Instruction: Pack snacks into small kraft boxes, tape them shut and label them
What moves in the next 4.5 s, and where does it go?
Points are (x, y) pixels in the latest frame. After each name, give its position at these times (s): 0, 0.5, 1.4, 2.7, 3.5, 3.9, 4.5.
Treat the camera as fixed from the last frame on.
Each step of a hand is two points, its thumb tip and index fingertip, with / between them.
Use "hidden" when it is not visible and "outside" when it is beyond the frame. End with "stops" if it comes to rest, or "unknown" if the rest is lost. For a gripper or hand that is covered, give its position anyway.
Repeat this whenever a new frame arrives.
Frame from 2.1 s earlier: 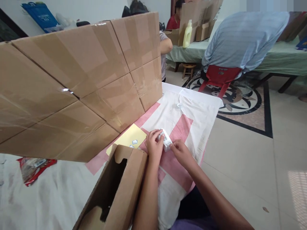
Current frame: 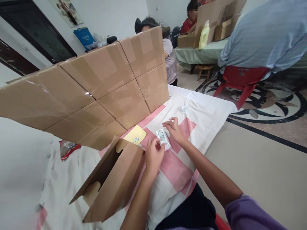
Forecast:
small kraft box: (111, 179) (111, 179) (111, 179) (111, 179) (117, 172) (121, 174) (123, 175)
strip of clear tape: (162, 133) (162, 134) (163, 134) (162, 138) (114, 172) (109, 175) (112, 172)
left hand: (163, 144)/(162, 142) (166, 141)/(165, 145) (168, 141)/(165, 148) (165, 148)/(158, 158) (117, 194)/(109, 170) (114, 197)/(113, 175) (114, 198)/(113, 176)
right hand: (167, 127)/(170, 122) (163, 125)/(165, 125) (163, 125)/(165, 125) (164, 125)/(166, 125) (114, 169)/(115, 173) (105, 172)/(111, 175) (109, 172)/(112, 173)

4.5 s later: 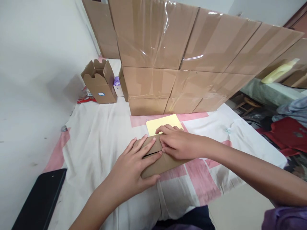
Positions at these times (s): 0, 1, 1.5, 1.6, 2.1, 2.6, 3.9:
small kraft box: (161, 157) (166, 157) (162, 159) (163, 158) (162, 158) (165, 157) (177, 153)
yellow label sheet: (163, 123) (163, 123) (156, 122) (155, 122) (186, 134) (199, 137) (199, 137)
strip of clear tape: (163, 149) (166, 153) (165, 153) (165, 152) (179, 151) stops
left hand: (155, 174)/(162, 154) (153, 168)/(166, 157) (151, 167)/(162, 154) (151, 168)/(161, 154) (148, 168)/(161, 155) (151, 175)/(165, 156) (166, 150)/(167, 152)
right hand: (163, 148)/(162, 150) (168, 160)/(160, 137) (165, 157)/(161, 138) (164, 155)/(161, 138) (204, 140)/(200, 141) (233, 148)/(229, 149) (188, 139)/(180, 136)

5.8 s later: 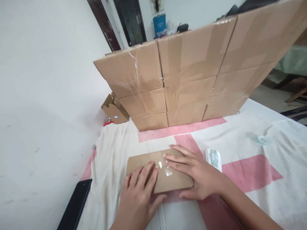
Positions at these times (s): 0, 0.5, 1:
right hand: (180, 197)/(165, 163) (178, 191)/(164, 163) (177, 192)/(166, 164)

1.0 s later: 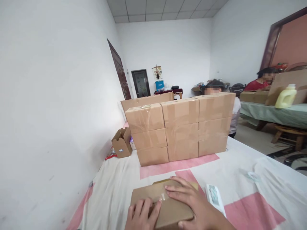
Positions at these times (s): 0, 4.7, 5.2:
yellow label sheet: (194, 185) (194, 185) (207, 157)
right hand: outside/(168, 194) (227, 148)/(226, 149) (227, 151)/(227, 155)

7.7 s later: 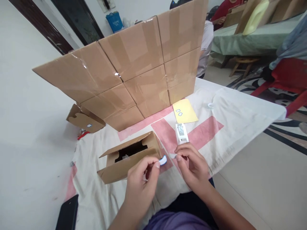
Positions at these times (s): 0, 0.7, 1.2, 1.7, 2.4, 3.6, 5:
small kraft box: (130, 158) (130, 158) (130, 158) (137, 153) stops
small blue-edged label sticker: (173, 156) (202, 152) (198, 141) (149, 132) (149, 141) (160, 140) hidden
blue and white label backing: (163, 160) (185, 112) (181, 114) stops
left hand: (157, 162)/(159, 167) (189, 115)/(185, 114) (181, 103)/(176, 104) (125, 160)/(126, 163) (132, 150)/(131, 153) (143, 168)/(135, 153) unknown
right hand: (178, 157)/(176, 159) (202, 154)/(198, 159) (198, 144)/(194, 146) (156, 134)/(152, 135) (156, 142)/(151, 142) (166, 150)/(161, 144) (165, 160)/(161, 145)

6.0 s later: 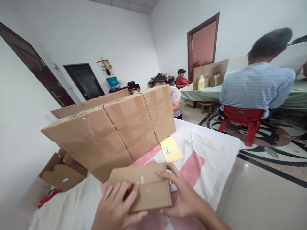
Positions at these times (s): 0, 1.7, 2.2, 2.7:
small kraft box: (141, 187) (178, 116) (178, 116) (173, 118)
right hand: (164, 216)/(158, 175) (174, 118)/(179, 114) (174, 119)/(179, 112) (158, 129)/(159, 128)

